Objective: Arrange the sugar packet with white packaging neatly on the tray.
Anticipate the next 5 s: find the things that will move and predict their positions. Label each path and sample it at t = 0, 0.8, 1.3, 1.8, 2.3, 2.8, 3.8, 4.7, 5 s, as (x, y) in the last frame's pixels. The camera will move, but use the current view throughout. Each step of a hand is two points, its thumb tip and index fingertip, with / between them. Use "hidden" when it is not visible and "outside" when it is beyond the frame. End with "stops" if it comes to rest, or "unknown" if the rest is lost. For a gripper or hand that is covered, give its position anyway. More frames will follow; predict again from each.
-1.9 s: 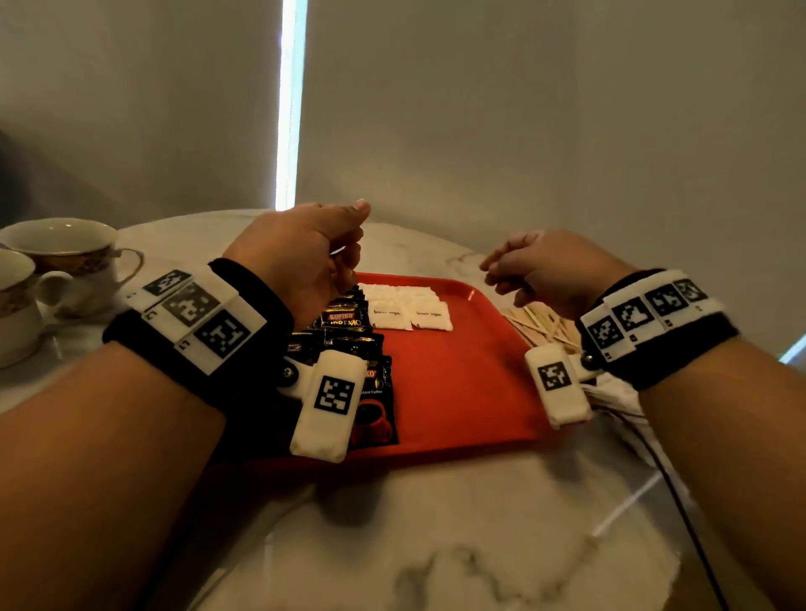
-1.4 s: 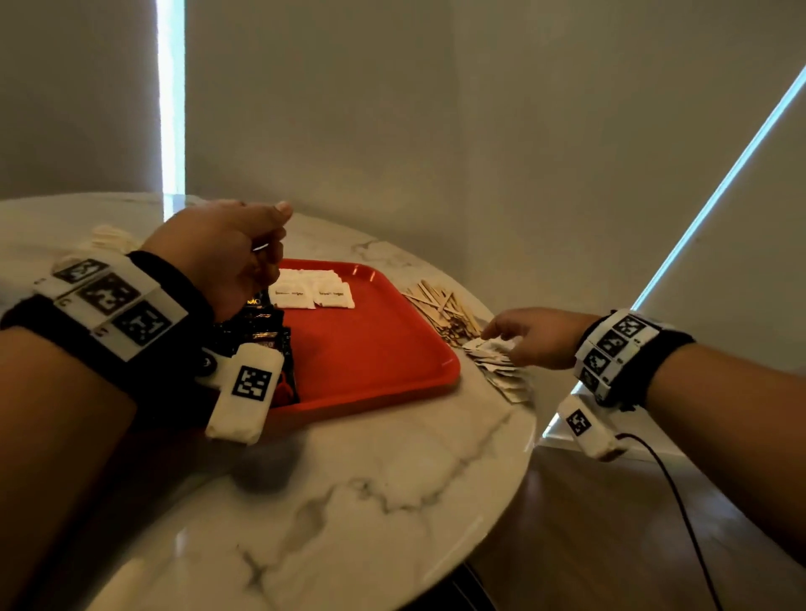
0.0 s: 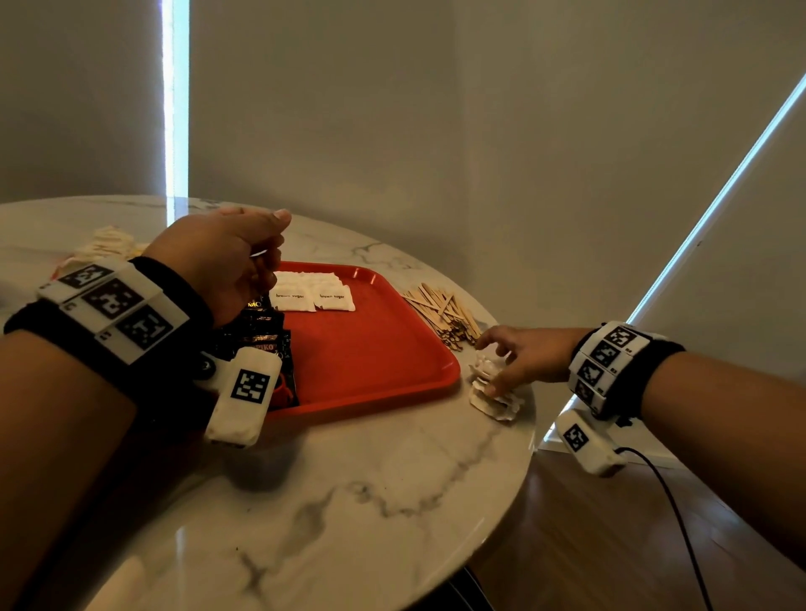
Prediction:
bunch of white sugar packets: (494, 387) (491, 372) (381, 255) (291, 247) (295, 265) (305, 276) (308, 261) stops
left hand: (287, 212)/(280, 221) (294, 212)/(285, 221) (348, 223)/(369, 278) (292, 206)/(327, 222) (293, 230)/(332, 249) (291, 264)/(340, 277) (294, 228)/(338, 262) (313, 245)/(338, 258) (316, 235)/(344, 259)
right hand: (483, 395)/(476, 351) (486, 394)/(468, 368) (365, 283)/(360, 225) (282, 254)/(271, 191) (292, 245)/(277, 219) (296, 262)/(282, 236) (288, 284)/(289, 239) (272, 290)/(274, 244) (273, 283)/(273, 230)

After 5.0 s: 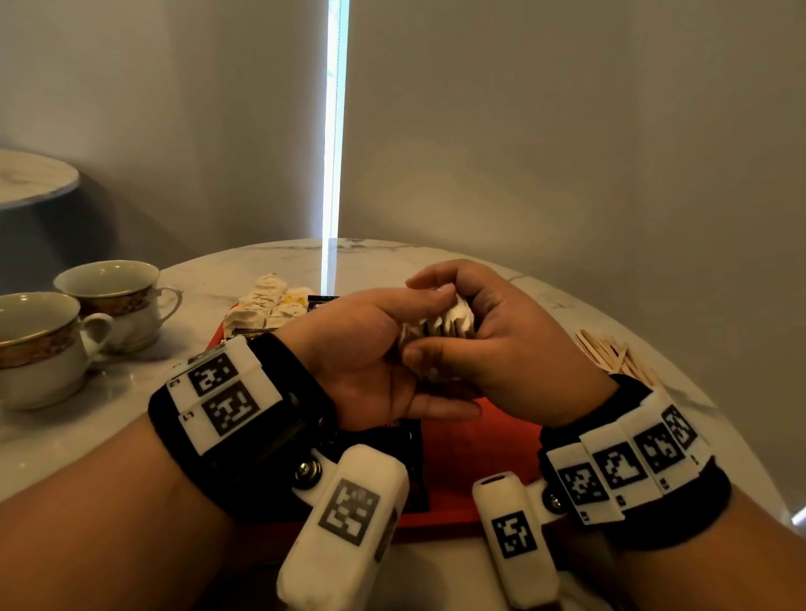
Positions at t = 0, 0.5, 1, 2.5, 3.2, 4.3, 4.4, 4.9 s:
bunch of white sugar packets: (441, 324) (434, 324) (434, 329) (400, 310) (392, 312) (369, 272) stops
white sugar packet: hidden hidden hidden (447, 294) (441, 288) (429, 352) stops
left hand: (456, 292)/(490, 321) (447, 293)/(481, 312) (460, 293)/(490, 323) (433, 260)/(448, 278) (413, 259)/(426, 271) (383, 233)/(382, 246) stops
right hand: (403, 354)/(406, 288) (407, 368)/(404, 277) (422, 359)/(421, 264) (447, 296)/(450, 252) (455, 286)/(445, 276) (454, 365)/(439, 347) (454, 365)/(442, 347) (451, 358)/(443, 344)

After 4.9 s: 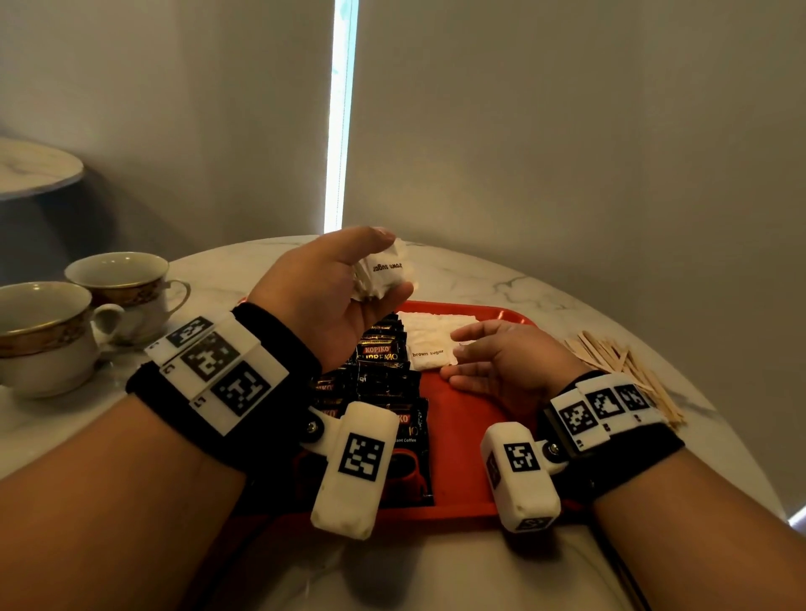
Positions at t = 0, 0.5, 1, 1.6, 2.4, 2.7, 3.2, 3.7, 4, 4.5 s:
bunch of white sugar packets: (382, 271) (381, 271) (383, 274) (400, 293) (398, 295) (407, 311) (402, 312) (399, 309) (393, 296) (393, 292)
white sugar packet: hidden hidden hidden (440, 274) (480, 281) (463, 289) (450, 291) (457, 295) (507, 290) (480, 350)
left hand: (395, 234)/(393, 246) (394, 233)/(392, 245) (394, 254)/(401, 246) (421, 284)/(432, 257) (413, 292)/(425, 264) (446, 272)/(438, 274) (432, 282)/(429, 274) (424, 264)/(423, 274) (419, 259)/(412, 267) (418, 256)/(412, 265)
right hand: (456, 356)/(448, 342) (458, 359)/(446, 359) (454, 345)/(440, 352) (477, 270)/(454, 290) (483, 282)/(463, 272) (462, 296)/(449, 280) (461, 288)/(459, 282) (475, 275)/(469, 279) (526, 288)/(522, 284) (499, 346)/(485, 345)

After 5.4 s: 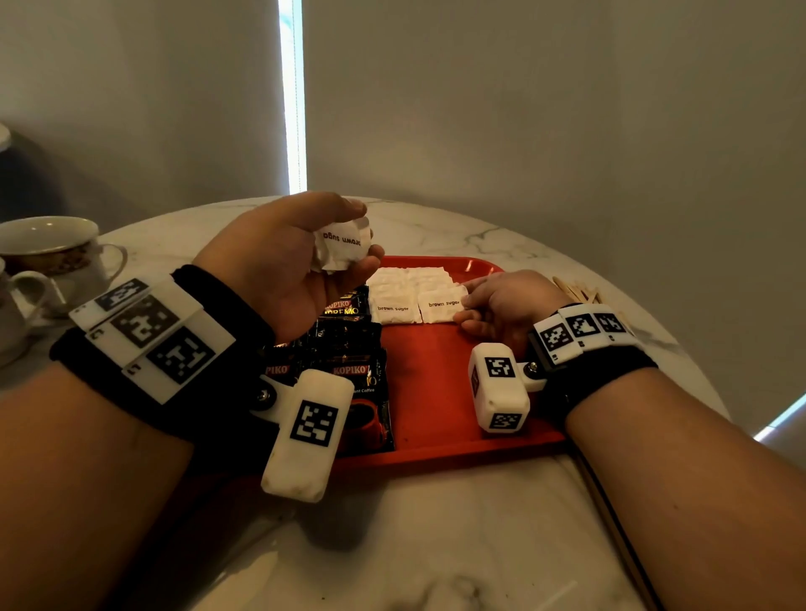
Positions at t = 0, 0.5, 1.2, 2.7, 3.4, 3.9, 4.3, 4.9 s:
bunch of white sugar packets: (341, 243) (344, 246) (363, 258) (352, 257) (348, 265) (349, 263) (349, 265) (337, 247)
white sugar packet: hidden hidden (385, 227) (424, 230) (391, 240) (394, 214) (392, 223) (407, 289)
left hand: (362, 206)/(363, 215) (363, 214)/(369, 218) (373, 240)/(392, 218) (391, 214)/(381, 222) (371, 204)/(362, 219) (374, 209)/(369, 222) (375, 214)/(365, 226) (359, 196)/(362, 210)
right hand: (470, 305)/(457, 295) (464, 307)/(458, 295) (465, 222)/(458, 244) (423, 235)/(416, 216) (436, 196)/(405, 226) (428, 214)/(415, 224) (422, 228)/(420, 229) (429, 290)/(420, 287)

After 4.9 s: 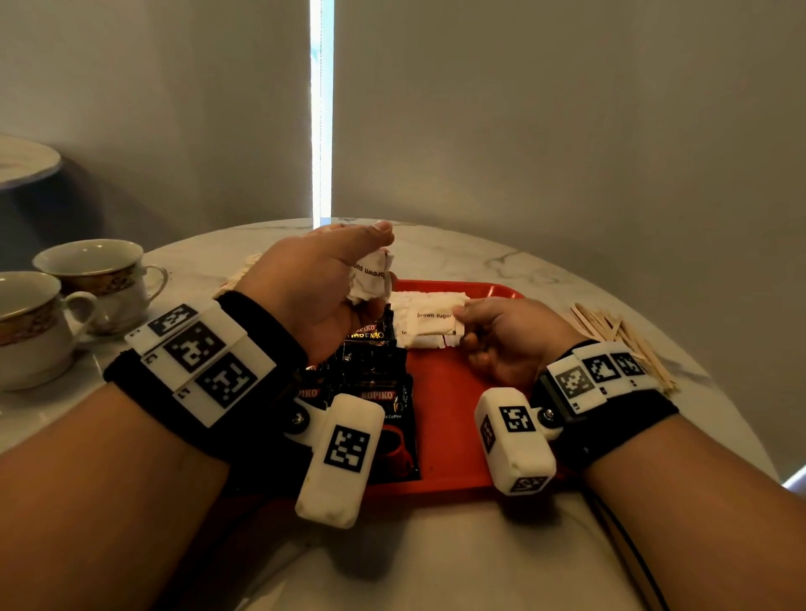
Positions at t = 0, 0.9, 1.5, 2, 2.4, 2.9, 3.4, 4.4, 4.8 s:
bunch of white sugar packets: (369, 275) (371, 279) (372, 280) (378, 288) (383, 287) (374, 286) (376, 298) (371, 289) (367, 288)
white sugar packet: (435, 316) (422, 338) stops
white sugar packet: hidden hidden hidden (408, 265) (416, 257) (455, 279) (435, 283) (454, 260) (490, 317)
left hand: (392, 226)/(394, 239) (396, 233)/(391, 241) (379, 259)/(402, 250) (395, 269)/(407, 253) (401, 262)/(406, 246) (393, 262)/(405, 240) (413, 253)/(411, 260) (401, 245)/(396, 251) (394, 239)/(392, 243)
right hand: (454, 315)/(444, 312) (447, 339)/(442, 326) (454, 322)/(446, 316) (448, 249)/(435, 270) (434, 285)/(431, 277) (455, 254)/(449, 253) (437, 260)/(429, 264) (474, 245)/(470, 247) (497, 306)/(484, 311)

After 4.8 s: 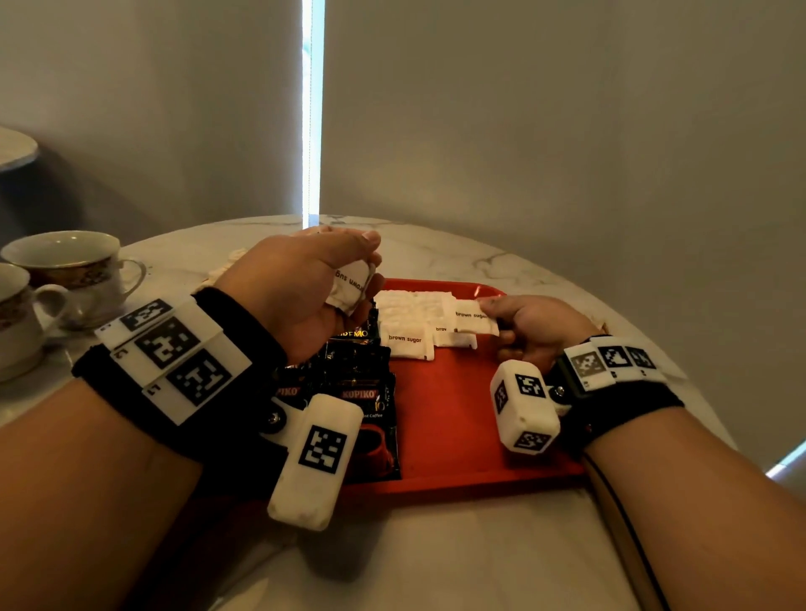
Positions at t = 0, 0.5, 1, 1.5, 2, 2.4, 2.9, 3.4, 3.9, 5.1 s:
bunch of white sugar packets: (350, 285) (351, 282) (356, 284) (354, 279) (369, 289) (367, 290) (363, 288) (366, 300) (361, 295) (345, 272)
white sugar packet: (472, 316) (456, 336) (456, 340) (452, 342) (452, 342) (452, 342) (452, 342) (452, 342) (452, 342) hidden
white sugar packet: hidden hidden hidden hidden (402, 261) (404, 257) (422, 256) (436, 292) (419, 281) (417, 343)
left hand: (378, 237)/(376, 240) (378, 235)/(373, 239) (370, 237)/(377, 251) (367, 257)/(386, 244) (400, 256)/(398, 253) (394, 248)/(398, 246) (383, 252)/(396, 244) (412, 257)/(411, 269) (402, 249)/(402, 254) (373, 233)/(375, 237)
right hand: (482, 306)/(469, 310) (472, 323)/(460, 326) (472, 318)/(465, 319) (464, 301)/(462, 320) (455, 242)/(444, 269) (427, 277)/(428, 273) (446, 262)/(434, 254) (441, 252)/(422, 247) (433, 262)/(424, 260) (426, 336)/(419, 336)

